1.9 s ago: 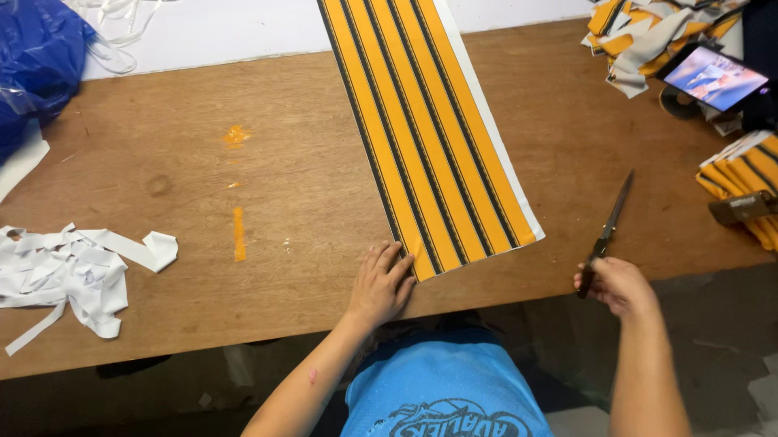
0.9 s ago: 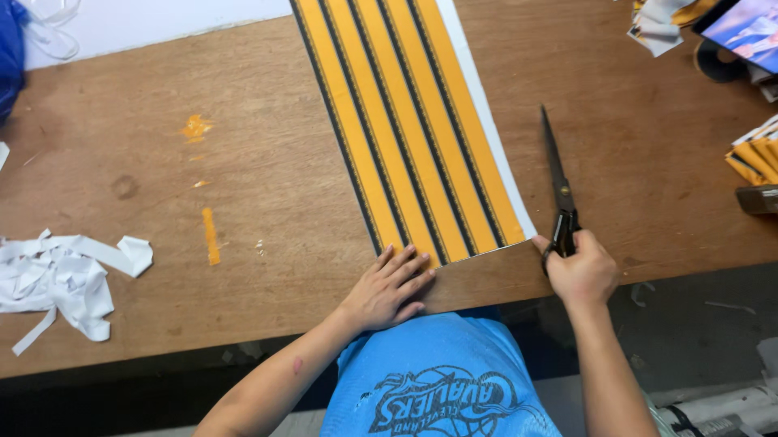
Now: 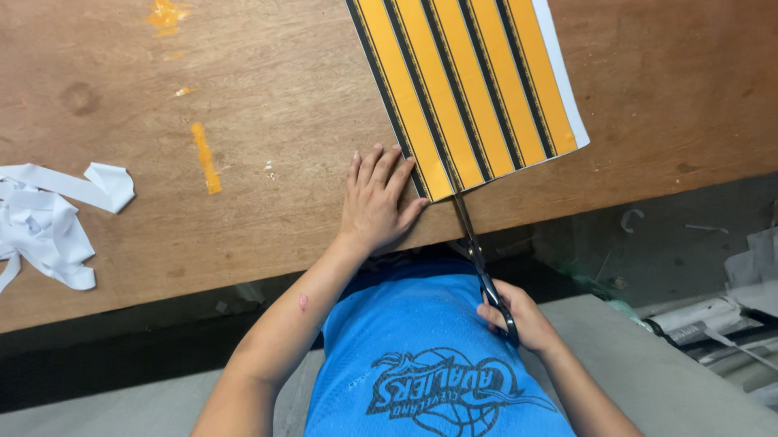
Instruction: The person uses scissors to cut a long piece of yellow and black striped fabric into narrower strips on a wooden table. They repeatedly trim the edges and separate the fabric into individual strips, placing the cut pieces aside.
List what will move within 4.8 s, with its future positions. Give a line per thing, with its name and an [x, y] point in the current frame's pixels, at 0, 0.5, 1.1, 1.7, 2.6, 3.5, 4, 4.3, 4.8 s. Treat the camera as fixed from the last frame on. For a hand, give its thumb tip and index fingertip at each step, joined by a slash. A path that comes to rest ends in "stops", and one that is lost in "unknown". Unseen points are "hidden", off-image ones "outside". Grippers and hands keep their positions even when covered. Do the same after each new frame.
large black scissors: [475, 249] [471, 250] [478, 263] [451, 254] [456, 247] [455, 248] [451, 231] [442, 208] [442, 209]
left hand: [425, 202]/[410, 159] [422, 206]/[407, 163] [427, 208]/[411, 164] [414, 217]/[402, 179] [419, 230]/[400, 188] stops
right hand: [477, 310]/[490, 310] [474, 306]/[486, 311] [476, 316]/[493, 327] [450, 309]/[476, 317] [458, 294]/[470, 308] [457, 301]/[473, 314] [458, 283]/[470, 296] [446, 261]/[458, 278] [442, 264]/[459, 278]

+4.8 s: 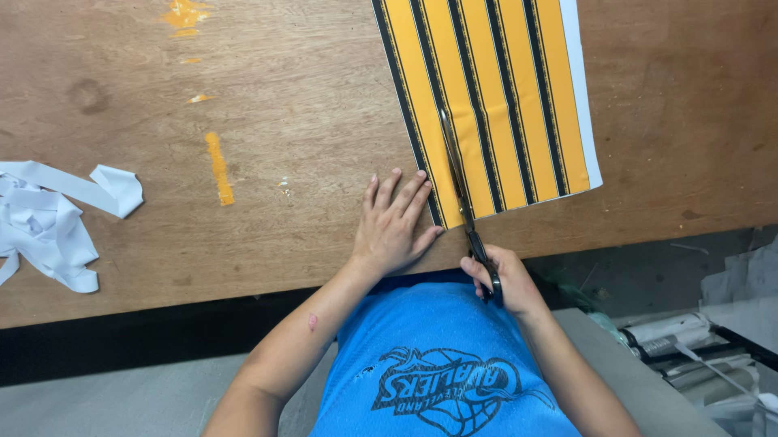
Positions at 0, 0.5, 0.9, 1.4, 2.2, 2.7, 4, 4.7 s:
large black scissors: [464, 204] [456, 166] [455, 160] [456, 158] [449, 140] [451, 134] [431, 38] [426, 0]
left hand: [439, 230]/[426, 183] [437, 229]/[425, 182] [437, 226]/[424, 179] [436, 222]/[423, 176] [425, 125]/[406, 60] [426, 121]/[403, 58] [427, 115]/[403, 52] [426, 112]/[402, 45]
right hand: [460, 261]/[474, 274] [458, 218]/[465, 235] [466, 212]/[466, 230] [449, 212]/[462, 229] [449, 188]/[460, 208] [449, 183]/[460, 201] [431, 85]/[441, 116] [427, 49]/[438, 84]

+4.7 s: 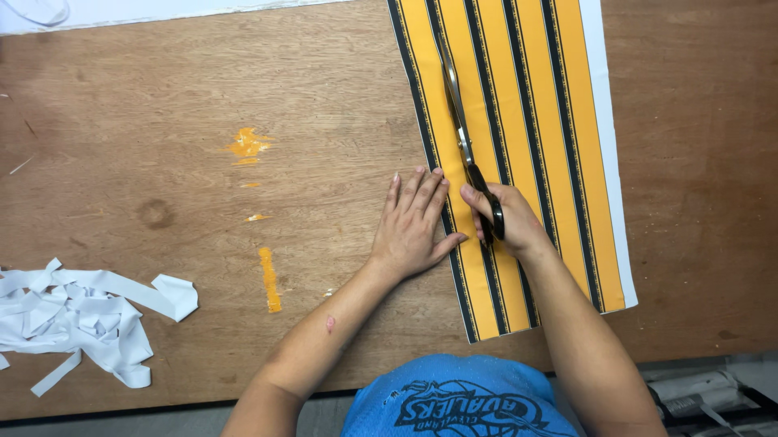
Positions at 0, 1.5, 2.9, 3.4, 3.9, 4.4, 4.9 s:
large black scissors: [464, 146] [453, 69] [441, 15] outside outside outside outside
left hand: [464, 238]/[442, 180] [434, 66]/[406, 4] [431, 59]/outside [433, 57]/outside [432, 57]/outside [434, 53]/outside [437, 50]/outside
right hand: [466, 187]/[475, 212] [451, 111]/[463, 146] [432, 55]/[449, 92] [427, 2]/[447, 50] outside/[445, 31] outside outside

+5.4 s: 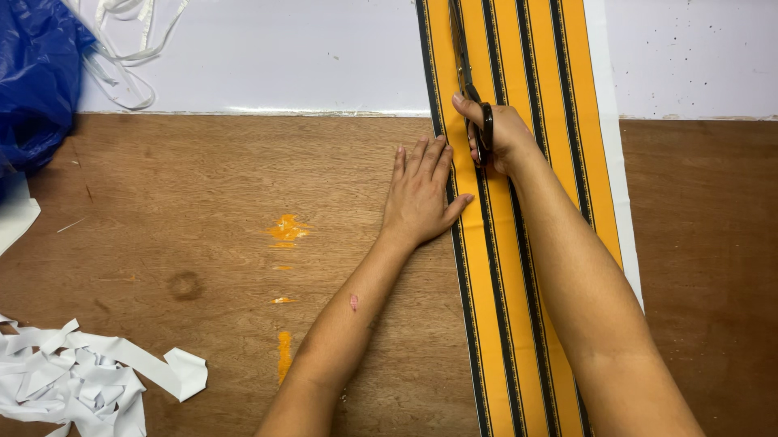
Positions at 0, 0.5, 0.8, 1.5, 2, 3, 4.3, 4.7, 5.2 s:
large black scissors: [466, 73] [467, 75] [621, 260] [754, 362] [721, 377] outside outside outside [583, 431]
narrow yellow and black fabric strip: hidden [467, 229] [467, 227] [447, 337] outside hidden hidden hidden hidden
left hand: [471, 195]/[446, 145] [469, 196]/[445, 150] [456, 220]/[457, 214] [445, 378]/[450, 365] outside [550, 375]/[544, 340] [550, 403]/[539, 362] stops
right hand: [456, 97]/[470, 126] [455, 116]/[472, 137] [583, 305]/[589, 312] [687, 373]/[684, 379] [669, 396]/[664, 400] outside outside outside outside

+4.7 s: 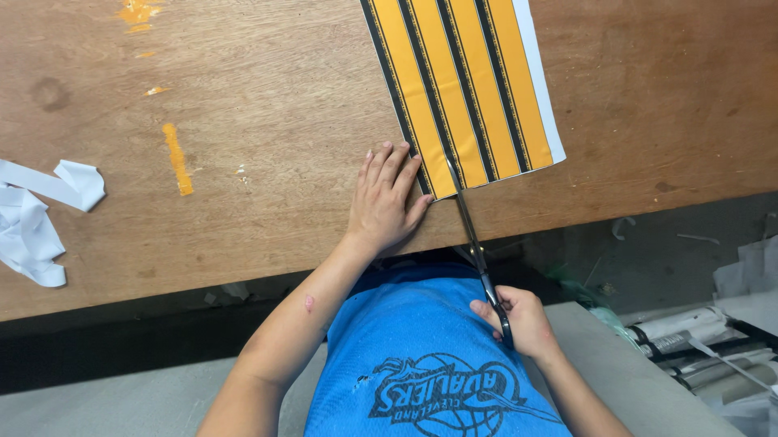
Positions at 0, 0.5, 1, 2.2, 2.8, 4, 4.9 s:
large black scissors: [478, 255] [468, 221] [467, 214] [457, 174] [446, 126] [439, 116] [436, 93]
left hand: [429, 196]/[416, 156] [430, 199]/[415, 156] [428, 198]/[415, 156] [429, 195]/[415, 152] [428, 195]/[414, 149] [396, 70]/[375, 6] [400, 65]/[378, 4]
right hand: [473, 305]/[491, 318] [467, 270]/[476, 282] [465, 264]/[476, 276] [452, 224]/[468, 240] [447, 171]/[459, 194] [439, 160]/[449, 181] [430, 139]/[443, 160]

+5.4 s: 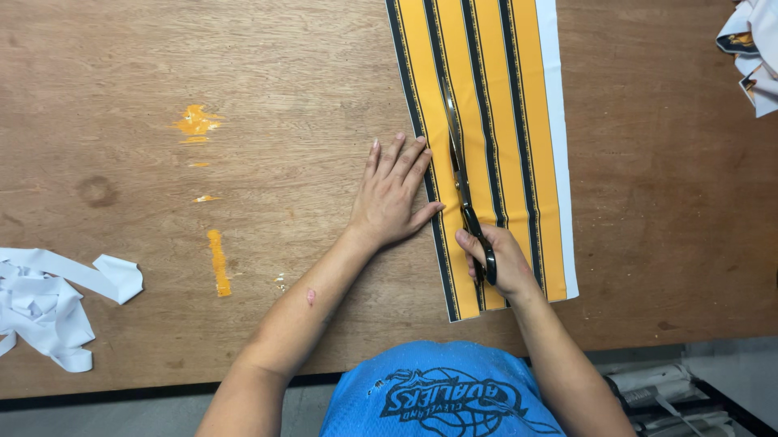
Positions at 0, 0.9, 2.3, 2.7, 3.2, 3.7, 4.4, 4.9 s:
large black scissors: [463, 188] [456, 143] [442, 86] [441, 55] [439, 52] outside outside outside
left hand: [441, 207]/[425, 151] [441, 202]/[425, 147] [401, 23]/outside [405, 1]/outside outside outside outside outside
right hand: [458, 231]/[468, 254] [453, 185]/[462, 210] [439, 128]/[451, 158] [439, 100]/[447, 131] [427, 101]/[444, 129] [425, 43]/[440, 84] [420, 12]/[440, 58] outside/[426, 22]

